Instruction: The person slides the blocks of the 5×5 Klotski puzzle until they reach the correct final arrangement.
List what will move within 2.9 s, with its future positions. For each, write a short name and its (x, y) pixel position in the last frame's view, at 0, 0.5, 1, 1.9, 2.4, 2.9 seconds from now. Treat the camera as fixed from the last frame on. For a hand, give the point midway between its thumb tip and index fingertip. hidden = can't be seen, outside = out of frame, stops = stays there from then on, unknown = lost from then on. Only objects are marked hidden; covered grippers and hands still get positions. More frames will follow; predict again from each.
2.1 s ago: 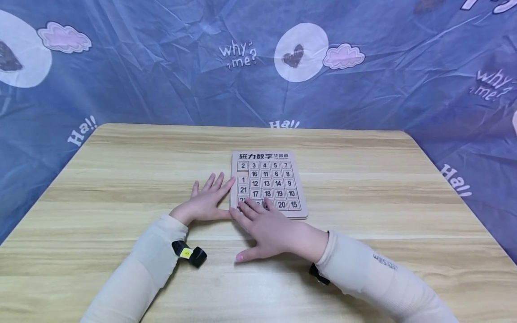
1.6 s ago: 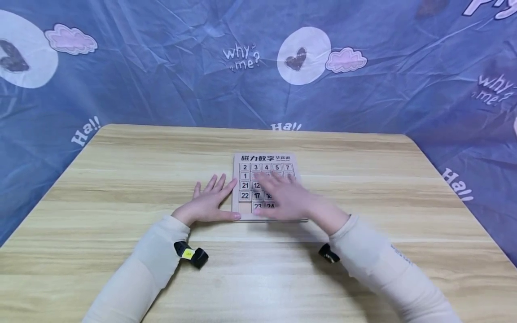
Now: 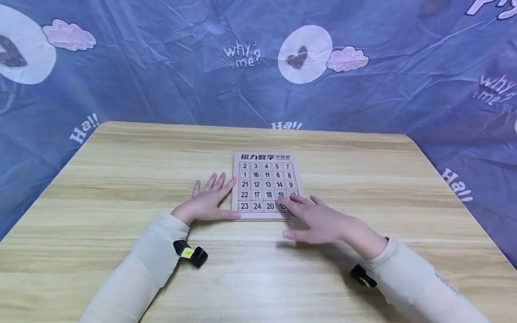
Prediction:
number tile 10: (293, 195) (293, 196) (296, 205) stops
right hand: (286, 213) (288, 174) (290, 184) (298, 196) (301, 204) (294, 199)

